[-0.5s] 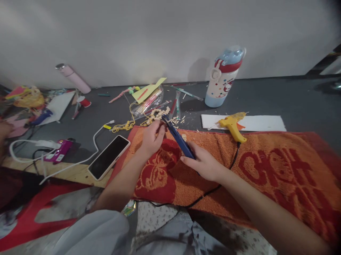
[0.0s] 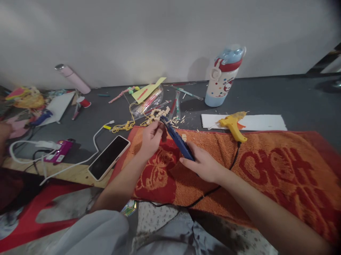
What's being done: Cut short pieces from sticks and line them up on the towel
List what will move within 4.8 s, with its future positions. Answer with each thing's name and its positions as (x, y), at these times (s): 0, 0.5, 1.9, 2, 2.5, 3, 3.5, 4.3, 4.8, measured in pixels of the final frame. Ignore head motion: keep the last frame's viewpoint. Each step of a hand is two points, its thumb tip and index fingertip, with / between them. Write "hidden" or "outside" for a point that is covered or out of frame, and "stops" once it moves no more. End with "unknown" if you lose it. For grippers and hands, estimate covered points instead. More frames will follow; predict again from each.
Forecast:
left hand: (165, 124)/(165, 134) (165, 125)/(165, 132) (167, 125)/(164, 134) (166, 124)/(165, 132) (187, 143)/(182, 138) (187, 143)/(182, 139) (172, 127)/(178, 133) (167, 124)/(171, 129) (165, 130)/(167, 136)

